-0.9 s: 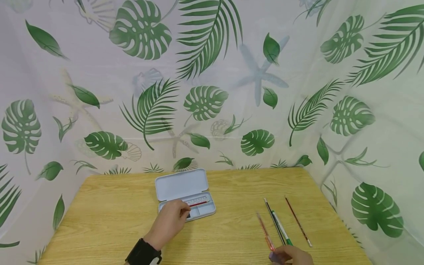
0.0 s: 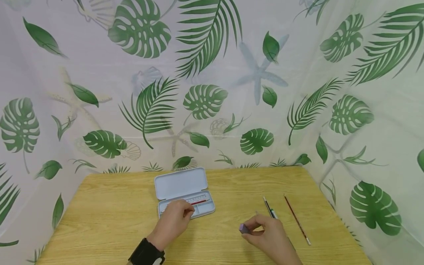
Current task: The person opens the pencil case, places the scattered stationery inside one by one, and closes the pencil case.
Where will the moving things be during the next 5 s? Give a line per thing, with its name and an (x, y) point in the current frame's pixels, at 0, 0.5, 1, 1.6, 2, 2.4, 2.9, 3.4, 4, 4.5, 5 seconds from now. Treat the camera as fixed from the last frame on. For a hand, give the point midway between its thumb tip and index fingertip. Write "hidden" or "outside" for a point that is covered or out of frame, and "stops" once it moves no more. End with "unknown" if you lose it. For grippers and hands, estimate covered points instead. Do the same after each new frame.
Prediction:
purple eraser: (244, 229) (233, 218) (220, 218) (215, 219) (212, 218) (201, 211) (190, 199) (194, 200) (197, 203) (209, 199) (211, 206)
left hand: (203, 206) (211, 209) (219, 207) (222, 207) (220, 205) (211, 199) (200, 194) (203, 192) (207, 194) (218, 193) (219, 196)
right hand: (246, 223) (236, 210) (225, 208) (220, 209) (220, 209) (231, 209) (252, 207) (265, 210) stops

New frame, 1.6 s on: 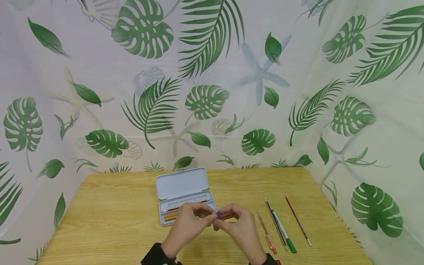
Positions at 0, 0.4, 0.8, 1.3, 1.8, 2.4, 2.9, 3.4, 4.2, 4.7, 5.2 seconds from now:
purple eraser: (216, 219) (213, 219) (202, 211) (192, 199) (196, 200) (199, 203) (210, 200) (212, 206) stops
left hand: (223, 208) (221, 205) (212, 200) (202, 194) (204, 193) (208, 194) (219, 193) (220, 196) (218, 200) stops
right hand: (222, 209) (221, 210) (232, 210) (254, 208) (266, 210) (268, 212) (268, 211) (268, 212) stops

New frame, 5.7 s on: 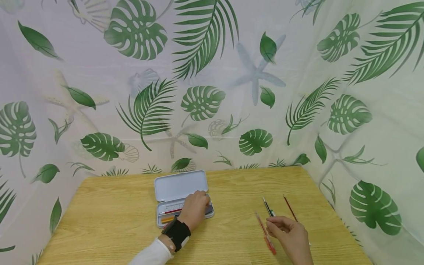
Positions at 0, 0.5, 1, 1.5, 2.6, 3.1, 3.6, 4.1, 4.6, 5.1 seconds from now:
red gel pen: (265, 233) (265, 233) (265, 233) (265, 233) (264, 233) (263, 232) (262, 232) (264, 232) (254, 215) (227, 217)
left hand: (213, 199) (209, 200) (208, 203) (208, 199) (215, 211) (214, 213) (214, 215) (211, 214) (212, 214) (229, 219)
right hand: (268, 213) (270, 213) (275, 212) (275, 210) (261, 208) (262, 211) (259, 209) (258, 202) (251, 188) (236, 194)

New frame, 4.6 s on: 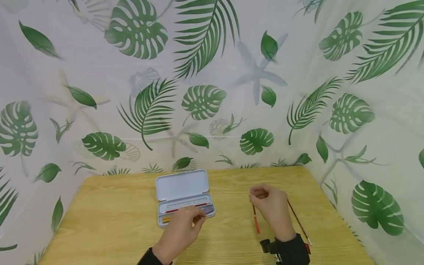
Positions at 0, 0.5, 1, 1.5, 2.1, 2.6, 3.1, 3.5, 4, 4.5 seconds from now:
red gel pen: (255, 214) (228, 217) (226, 214) (212, 202) (182, 194) (187, 202) stops
left hand: (213, 213) (230, 218) (229, 218) (212, 202) (184, 193) (187, 197) (187, 199) (187, 197) (188, 198) (195, 216)
right hand: (252, 187) (236, 194) (237, 194) (247, 192) (266, 203) (270, 206) (274, 205) (273, 207) (271, 205) (276, 195)

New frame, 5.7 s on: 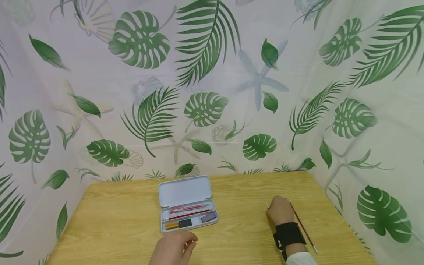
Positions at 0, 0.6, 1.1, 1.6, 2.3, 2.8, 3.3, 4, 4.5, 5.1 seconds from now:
black pencil with white tip: (268, 206) (267, 206) (268, 208) (276, 225) (246, 228) (227, 243) (224, 240) (200, 215) (192, 212) (192, 213)
left hand: (205, 235) (205, 236) (205, 237) (205, 235) (210, 230) (218, 234) (220, 242) (198, 216) (189, 208) (190, 208)
right hand: (274, 205) (272, 202) (271, 203) (268, 194) (253, 199) (240, 214) (238, 217) (252, 212) (276, 210) (279, 211)

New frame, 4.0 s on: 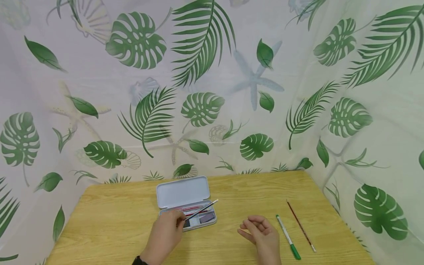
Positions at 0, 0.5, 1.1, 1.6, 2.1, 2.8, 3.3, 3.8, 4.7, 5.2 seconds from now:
black pencil with white tip: (196, 213) (188, 211) stops
green and white marker: (288, 236) (288, 236) (288, 236) (288, 236) (288, 236) (288, 236) (277, 221) (274, 219) (274, 221) (273, 216)
left hand: (195, 215) (187, 208) (188, 208) (188, 206) (193, 205) (200, 221) (200, 224) (201, 225) stops
right hand: (249, 211) (273, 209) (276, 210) (276, 211) (278, 207) (286, 202) (280, 218) (280, 217) (279, 218) (279, 213)

